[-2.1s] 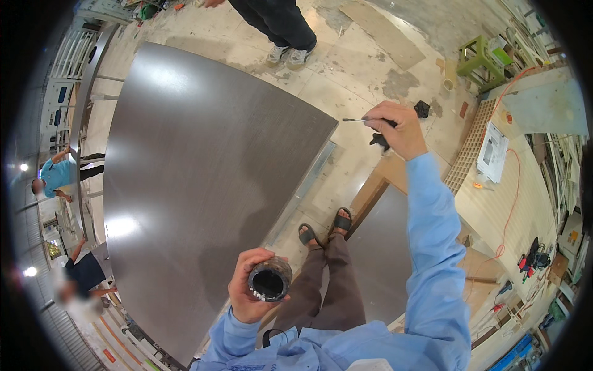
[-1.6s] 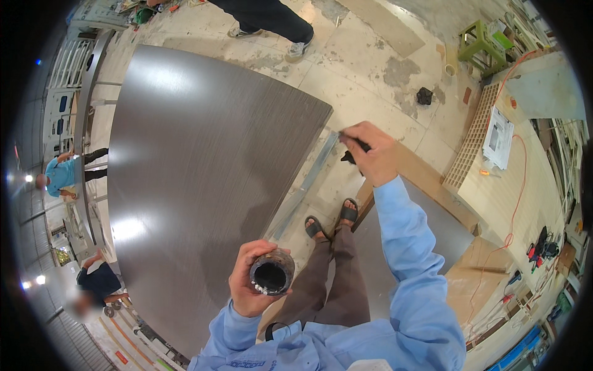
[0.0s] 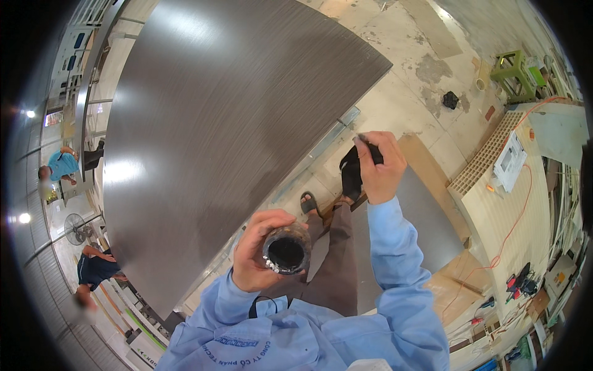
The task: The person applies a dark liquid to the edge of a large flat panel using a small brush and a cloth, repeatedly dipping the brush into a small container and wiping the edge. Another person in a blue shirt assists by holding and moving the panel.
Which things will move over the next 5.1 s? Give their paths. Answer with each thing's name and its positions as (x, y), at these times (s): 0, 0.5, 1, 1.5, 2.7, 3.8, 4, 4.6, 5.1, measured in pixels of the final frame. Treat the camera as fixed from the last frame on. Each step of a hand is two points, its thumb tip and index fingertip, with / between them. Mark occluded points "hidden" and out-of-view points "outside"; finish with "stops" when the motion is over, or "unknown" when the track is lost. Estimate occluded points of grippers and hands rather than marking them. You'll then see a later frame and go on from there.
small jar of dark liquid: (286, 249) (275, 258) (257, 265) (247, 274) (231, 286) (220, 303) (218, 305) (206, 310) (198, 313)
small thin brush: (358, 135) (343, 147) (305, 186) (319, 180) (322, 204) (284, 208) (296, 189) (252, 239) (260, 218)
black cloth rag: (353, 167) (351, 164) (316, 207) (316, 211) (320, 232) (288, 225) (297, 221) (256, 259) (263, 239)
left hand: (305, 274)/(291, 220) (290, 284)/(280, 233) (272, 289)/(261, 242) (262, 293)/(249, 252) (244, 304)/(225, 271) (233, 319)/(221, 289) (230, 322)/(219, 291) (219, 324)/(206, 297) (210, 327)/(197, 301)
right hand: (356, 148)/(359, 143) (352, 153)/(354, 150) (322, 181)/(323, 178) (319, 188)/(318, 184) (322, 214)/(324, 207) (290, 211)/(292, 206) (299, 205)/(301, 201) (259, 236)/(258, 234) (261, 231)/(264, 230)

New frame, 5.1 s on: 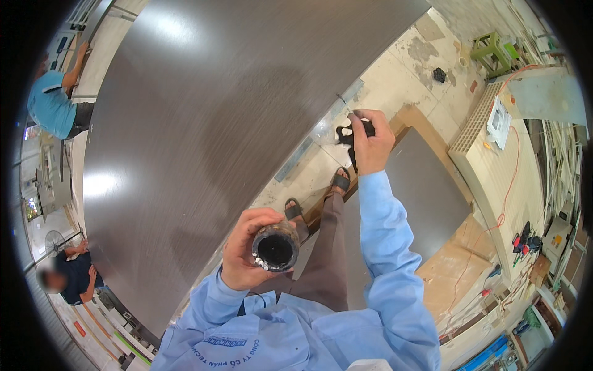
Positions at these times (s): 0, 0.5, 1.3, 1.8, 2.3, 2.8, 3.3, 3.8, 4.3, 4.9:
small jar of dark liquid: (275, 248) (264, 258) (247, 277) (258, 275) (263, 275) (244, 291) (201, 311) (215, 318) (221, 314) (217, 309)
small thin brush: (350, 109) (319, 148) (304, 166) (322, 155) (306, 157) (304, 158) (183, 282) (297, 174) (283, 181) (288, 177)
black cloth rag: (350, 136) (327, 165) (310, 183) (321, 183) (315, 181) (302, 191) (194, 259) (297, 195) (287, 199) (291, 200)
left hand: (294, 272)/(279, 219) (283, 285)/(268, 230) (263, 297)/(249, 254) (275, 294)/(260, 251) (279, 295)/(261, 252) (257, 307)/(244, 270) (217, 327)/(198, 297) (230, 336)/(214, 306) (235, 327)/(222, 300) (232, 323)/(218, 295)
right hand: (350, 126)/(354, 123) (326, 153)/(328, 150) (313, 165)/(313, 161) (324, 159)/(326, 155) (312, 174)/(312, 170) (301, 173)/(304, 170) (201, 280)/(195, 278) (300, 185)/(302, 181) (289, 184)/(289, 180) (294, 185)/(292, 181)

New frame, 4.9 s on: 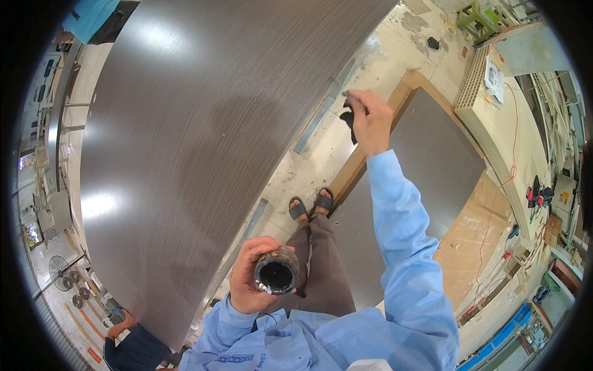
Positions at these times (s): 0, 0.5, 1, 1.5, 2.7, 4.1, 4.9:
small jar of dark liquid: (276, 271) (277, 271) (280, 272) (282, 273) hidden (207, 312) (192, 315)
small thin brush: (345, 95) (324, 127) (327, 115) (328, 119) (306, 154) (206, 348) (188, 349)
black cloth rag: (349, 120) (329, 156) (335, 138) (336, 147) (318, 171) (213, 364) (199, 370)
right hand: (352, 103)/(349, 98) (332, 126)/(329, 121) (330, 127)/(335, 124) (333, 127)/(335, 125) (312, 155)/(311, 153) (218, 360)/(212, 359) (204, 362)/(194, 364)

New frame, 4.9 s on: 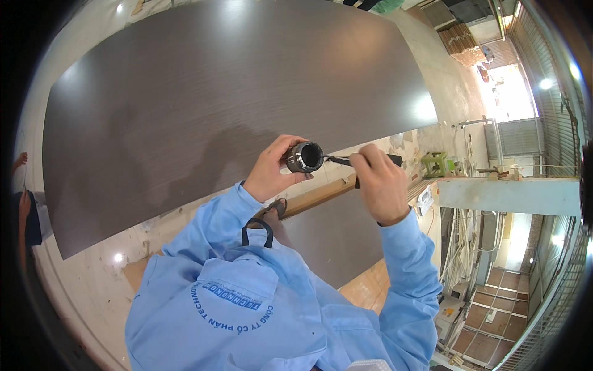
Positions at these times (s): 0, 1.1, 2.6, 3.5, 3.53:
small jar of dark liquid: (304, 157) (306, 181) (315, 186) (290, 193) (289, 193)
small thin brush: (341, 159) (362, 143) (346, 152) (323, 158) (314, 161)
black cloth rag: (371, 164) (352, 155) (339, 165) (320, 167) (313, 171)
left hand: (309, 178)/(308, 144) (309, 203)/(311, 169) (319, 208)/(318, 174) (292, 215)/(297, 180) (291, 215)/(297, 180)
right hand: (359, 169)/(359, 163) (359, 149)/(359, 147) (343, 156)/(345, 153) (325, 160)/(327, 159) (317, 163)/(318, 161)

